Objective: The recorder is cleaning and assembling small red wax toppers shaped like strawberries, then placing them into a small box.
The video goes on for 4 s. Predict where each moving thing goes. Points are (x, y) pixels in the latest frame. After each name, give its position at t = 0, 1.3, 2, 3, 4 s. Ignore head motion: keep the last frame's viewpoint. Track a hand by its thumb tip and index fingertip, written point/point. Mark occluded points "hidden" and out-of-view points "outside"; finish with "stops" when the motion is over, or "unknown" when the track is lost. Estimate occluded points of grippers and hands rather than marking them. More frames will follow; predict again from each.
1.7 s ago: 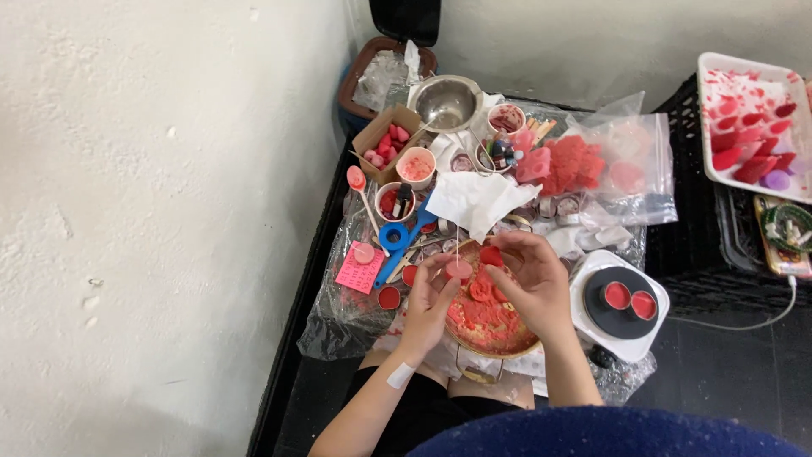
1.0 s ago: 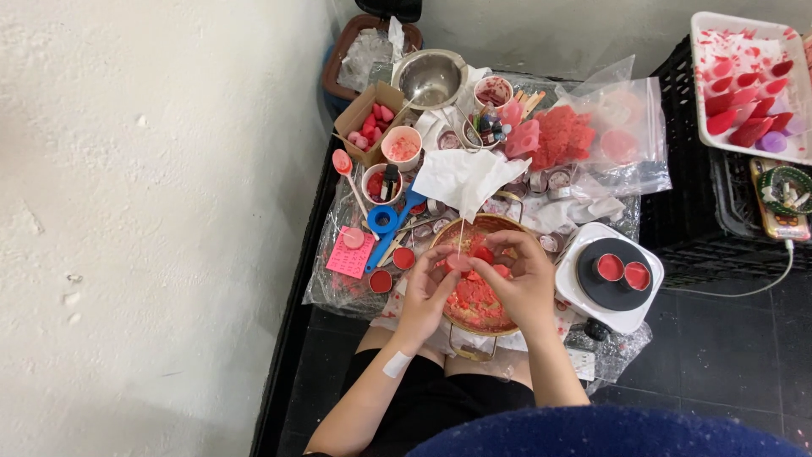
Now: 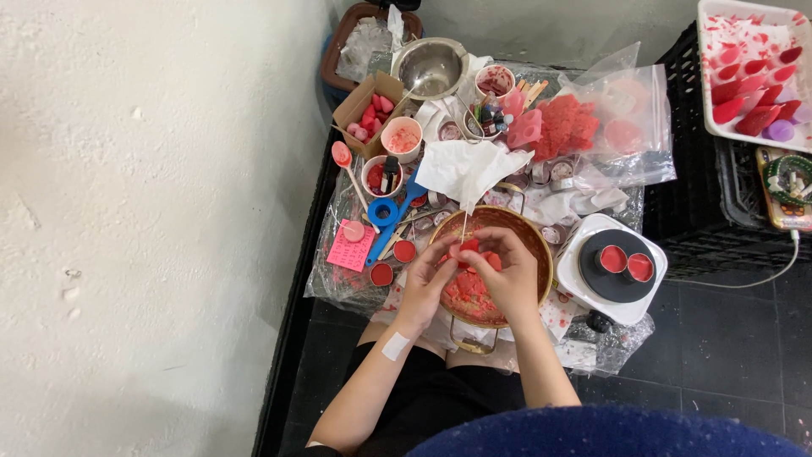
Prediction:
pink wax disc with wick: (457, 254) (454, 252) (456, 254) (448, 255) (429, 243)
red wax strawberry: (468, 246) (467, 246) (490, 242) (529, 236) (522, 242)
left hand: (454, 262)/(455, 237) (446, 254)/(457, 235) (442, 250)/(453, 234) (458, 259)/(463, 271) (453, 247)/(453, 244)
right hand: (465, 256)/(480, 234) (466, 258)/(475, 231) (482, 253)/(487, 238) (538, 240)/(532, 225) (533, 246)/(527, 233)

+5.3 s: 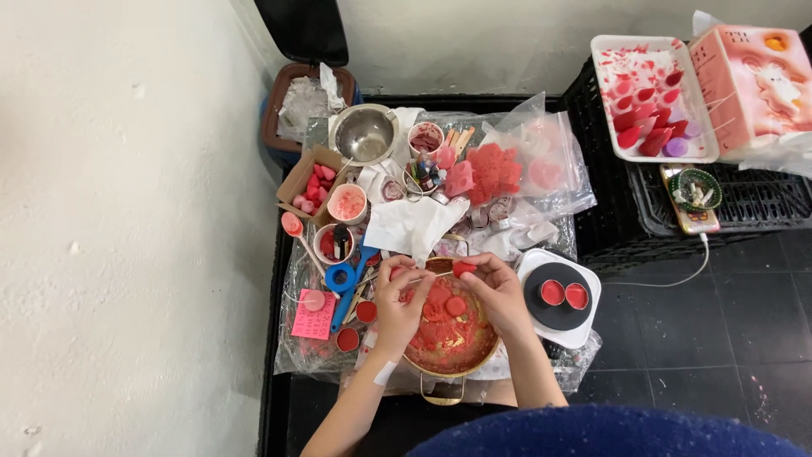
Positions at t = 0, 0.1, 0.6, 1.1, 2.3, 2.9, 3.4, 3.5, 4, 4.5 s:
pink wax disc with wick: (401, 275) (402, 275) (414, 277) (417, 289) (424, 307) (451, 300) (451, 294) (450, 296) (441, 293) (440, 290)
red wax strawberry: (464, 269) (464, 269) (472, 276) (463, 290) (481, 283) (454, 291) (454, 290) (452, 291) (446, 290) (453, 284)
left hand: (432, 279)/(430, 273) (433, 278)/(429, 272) (440, 290)/(439, 279) (446, 303)/(443, 292) (432, 322)/(424, 290) (457, 317)/(436, 271) (457, 302)/(449, 283) (456, 302)/(449, 279) (450, 301)/(447, 279) (452, 306)/(436, 273)
right hand: (466, 274)/(465, 263) (467, 273)/(466, 263) (474, 284)/(471, 269) (465, 299)/(460, 283) (498, 278)/(496, 276) (464, 285)/(465, 278) (468, 273)/(470, 268) (469, 275)/(470, 270) (457, 290)/(456, 268) (463, 290)/(459, 274)

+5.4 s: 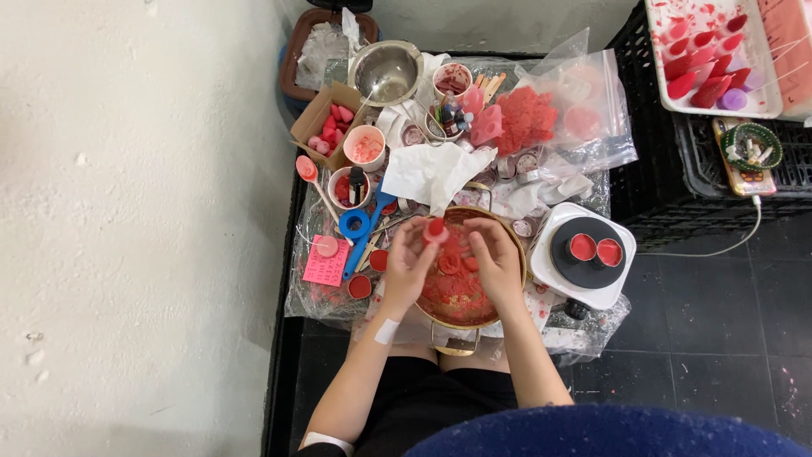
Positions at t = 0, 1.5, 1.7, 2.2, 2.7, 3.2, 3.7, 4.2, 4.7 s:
pink wax disc with wick: (435, 234) (429, 245) (429, 245) (429, 248) (429, 252) (424, 248) (432, 254) (446, 243) (470, 227)
red wax strawberry: (436, 226) (438, 245) (438, 245) (434, 246) (434, 252) (428, 246) (435, 252) (448, 239) (475, 223)
left hand: (438, 247)/(425, 220) (414, 232)/(435, 234) (415, 231)/(436, 235) (412, 224)/(443, 241) (412, 226)/(442, 245) (409, 226)/(434, 238) (411, 226)/(444, 240) (412, 231)/(435, 226) (427, 238)/(437, 228)
right hand: (470, 235)/(467, 222) (447, 255)/(446, 239) (445, 255)/(447, 239) (448, 253)/(444, 238) (441, 260)/(440, 244) (449, 255)/(446, 242) (437, 271)/(440, 233) (442, 263)/(443, 228) (463, 244)/(473, 216)

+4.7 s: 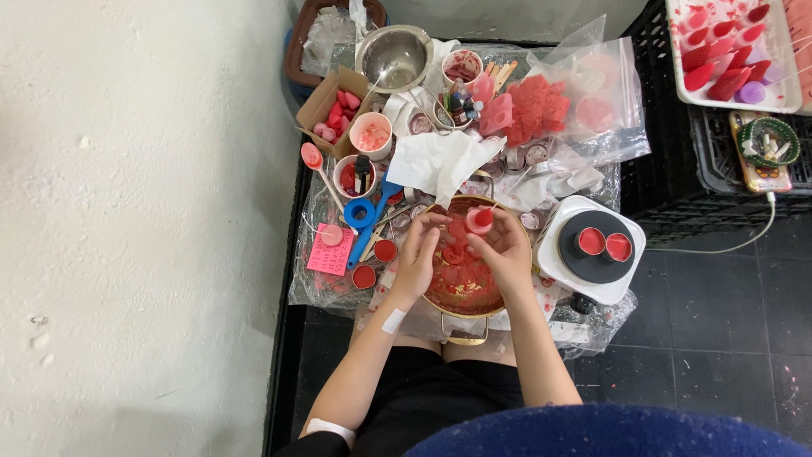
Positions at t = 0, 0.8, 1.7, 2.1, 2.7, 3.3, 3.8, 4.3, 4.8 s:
pink wax disc with wick: (478, 221) (480, 227) (465, 239) (463, 238) (462, 238) (464, 236) (462, 238) (463, 232) (450, 236)
red wax strawberry: (483, 217) (475, 217) (456, 233) (454, 231) (451, 232) (450, 236) (448, 234) (459, 224) (457, 232)
left hand: (434, 231)/(444, 221) (445, 235)/(447, 222) (452, 241)/(457, 226) (448, 237)/(455, 223) (452, 240)/(450, 227) (458, 248)/(453, 226) (452, 244)/(449, 227) (450, 241)/(452, 217) (458, 247)/(449, 223)
right hand: (470, 237)/(481, 209) (468, 238)/(488, 212) (454, 254)/(466, 226) (452, 255)/(464, 226) (450, 255)/(463, 225) (453, 253)/(464, 225) (452, 257)/(463, 224) (461, 245)/(470, 217) (457, 245)/(465, 225)

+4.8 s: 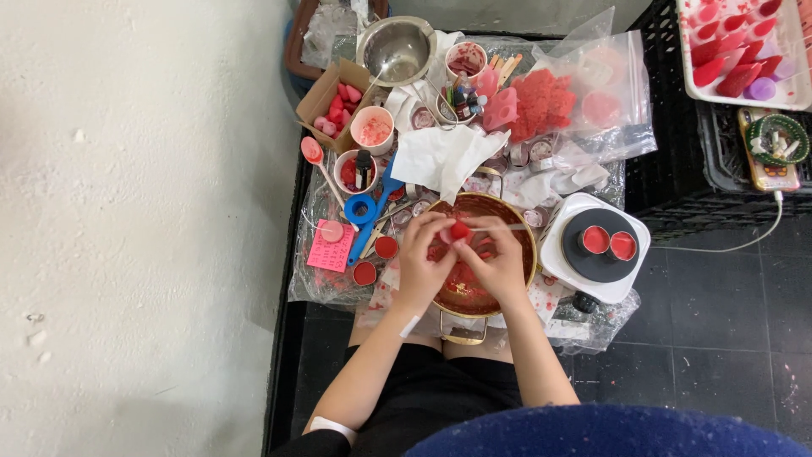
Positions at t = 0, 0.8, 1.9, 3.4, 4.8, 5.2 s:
pink wax disc with wick: (452, 234) (445, 239) (447, 230) (398, 244) (401, 217) (401, 217)
red wax strawberry: (459, 230) (464, 236) (475, 228) (465, 221) (450, 210) hidden
left hand: (460, 244)/(451, 220) (452, 237)/(452, 222) (458, 242)/(452, 213) (416, 245)/(411, 232) (373, 214)/(374, 186) (360, 169)/(342, 153)
right hand: (459, 242)/(468, 222) (463, 244)/(461, 229) (479, 236)/(481, 216) (466, 226)/(464, 209) (451, 203)/(440, 210) (362, 123)/(375, 137)

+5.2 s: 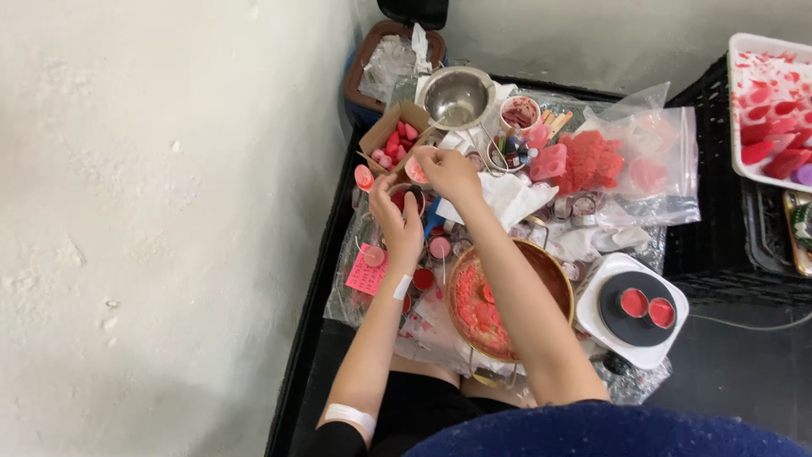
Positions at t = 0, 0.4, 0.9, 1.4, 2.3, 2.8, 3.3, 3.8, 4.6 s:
small cardboard box of wax strawberries: (395, 141) (395, 135) (419, 114) (521, 151) (545, 262) (539, 273) (537, 276) (543, 295) (524, 282)
left hand: (412, 196)/(398, 179) (409, 172)/(380, 152) (404, 182)/(383, 158) (392, 287)/(396, 285) (378, 268)/(373, 237) (387, 271)/(377, 244) (379, 272)/(357, 252) (504, 313)/(476, 268) (485, 285)/(502, 269)
right hand: (419, 153)/(427, 166) (415, 136)/(409, 143) (450, 126)/(434, 119) (560, 168)/(550, 152) (576, 285)/(569, 266) (575, 296)/(567, 275) (572, 297)/(560, 272) (576, 311)/(556, 284) (555, 297)/(547, 278)

